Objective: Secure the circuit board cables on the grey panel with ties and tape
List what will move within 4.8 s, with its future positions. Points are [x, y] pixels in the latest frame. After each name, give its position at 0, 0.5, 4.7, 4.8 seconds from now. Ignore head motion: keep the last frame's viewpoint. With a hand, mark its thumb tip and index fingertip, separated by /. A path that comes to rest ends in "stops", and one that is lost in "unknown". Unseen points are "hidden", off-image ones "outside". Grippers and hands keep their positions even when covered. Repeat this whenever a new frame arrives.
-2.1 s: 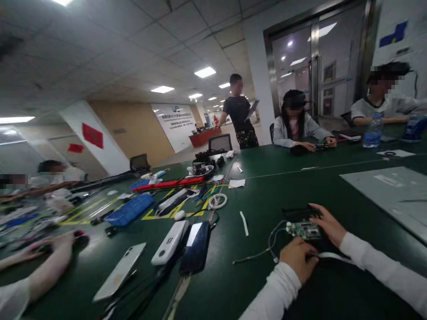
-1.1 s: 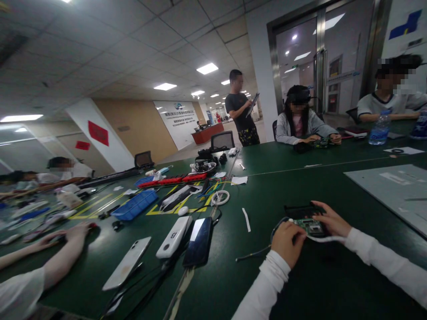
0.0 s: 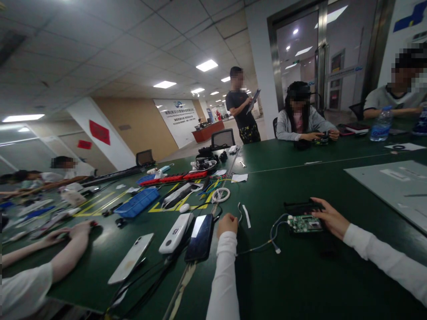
circuit board in black frame with cables: [306, 223] [305, 223] [307, 198] [309, 199]
grey metal panel: [399, 188] [399, 188] [399, 215] [388, 217]
left hand: [236, 219]/[235, 221] [279, 227]/[277, 214] [298, 214]/[283, 188] [303, 217]/[287, 188]
right hand: [313, 212]/[312, 198] [313, 214]/[311, 200] [403, 192]/[420, 186] [391, 192]/[405, 186]

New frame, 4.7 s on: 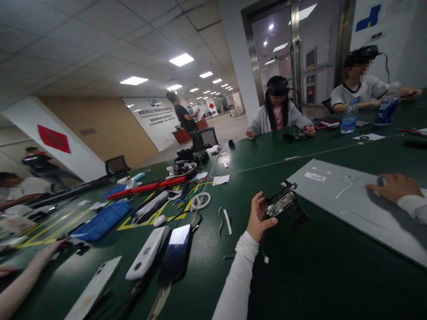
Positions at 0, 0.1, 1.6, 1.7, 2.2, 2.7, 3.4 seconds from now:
circuit board in black frame with cables: [284, 203] [286, 204] [293, 214] [294, 214] [303, 224] [311, 231] [331, 247]
grey metal panel: [367, 204] [359, 207] hidden [308, 246] [305, 238] stops
long creased white tape strip: [345, 188] [345, 188] [345, 188] [345, 188] hidden hidden [286, 216]
left hand: [275, 222]/[261, 193] [279, 225]/[264, 193] [287, 236]/[270, 201] [288, 236]/[271, 201] [301, 248]/[277, 205] [306, 256]/[285, 208] [292, 229]/[283, 211]
right hand: [369, 183]/[382, 176] [359, 185]/[371, 177] unknown

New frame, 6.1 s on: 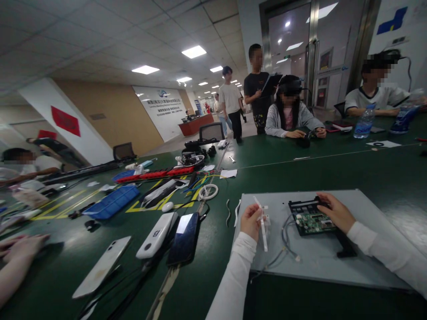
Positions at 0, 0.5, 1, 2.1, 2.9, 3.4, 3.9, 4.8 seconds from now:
long creased white tape strip: [263, 226] [226, 210] [216, 220] stops
left hand: [262, 210]/[258, 207] [220, 201]/[216, 200] [217, 212]/[214, 212] [209, 202]/[211, 195] [209, 194]/[207, 192] [195, 184]/[193, 185] [184, 185]/[182, 184] unknown

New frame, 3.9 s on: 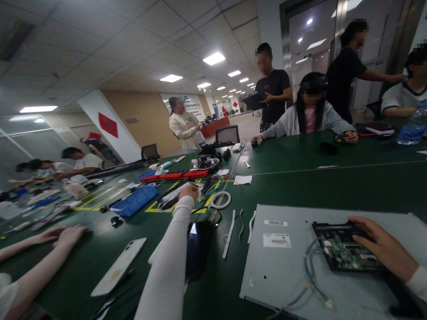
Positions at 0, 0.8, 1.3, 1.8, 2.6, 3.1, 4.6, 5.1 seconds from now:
white tape roll: [221, 200] [221, 200] [223, 197] [244, 208] [371, 281] [372, 285] [367, 259] [350, 254]
right hand: [355, 236]/[350, 220] [353, 234]/[348, 218] [354, 235]/[349, 219] [360, 235]/[351, 213] [365, 276]/[349, 263] [368, 280]/[342, 257] [400, 269]/[377, 241] [384, 265]/[365, 246]

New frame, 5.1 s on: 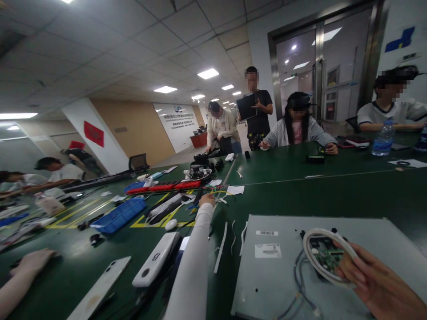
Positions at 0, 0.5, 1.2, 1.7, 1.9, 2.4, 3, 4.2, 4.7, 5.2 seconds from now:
white tape roll: [330, 258] [328, 258] [338, 243] [331, 248] [332, 259] [341, 243] [354, 267] [337, 261] [349, 262] [360, 263]
smooth white tape strip: hidden hidden hidden [309, 232] [310, 231] [300, 222] hidden hidden hidden hidden
right hand: [361, 267]/[345, 250] [354, 263]/[335, 249] [347, 268]/[340, 244] [350, 263]/[343, 254] [351, 265]/[345, 264] [351, 270]/[348, 271] [348, 273]/[334, 253] [357, 267]/[346, 260] unknown

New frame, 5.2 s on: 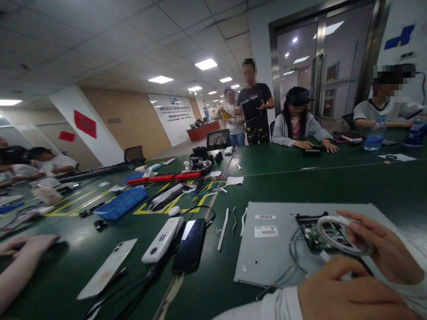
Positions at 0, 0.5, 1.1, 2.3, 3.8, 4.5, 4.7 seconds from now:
white tape roll: [344, 235] [329, 214] [332, 214] [273, 204] stops
smooth white tape strip: hidden [270, 211] [294, 237] [290, 235] [293, 240] stops
left hand: outside [270, 211]/[267, 208] [290, 228]/[282, 223] [278, 223]/[275, 224] [280, 231]/[281, 230] [280, 232]/[278, 226] [279, 233]/[278, 227]
right hand: [351, 227]/[340, 213] [342, 228]/[332, 219] [345, 229]/[335, 220] [285, 213]/[278, 206] [315, 251]/[309, 255] [311, 254]/[303, 256] [310, 255]/[303, 258]

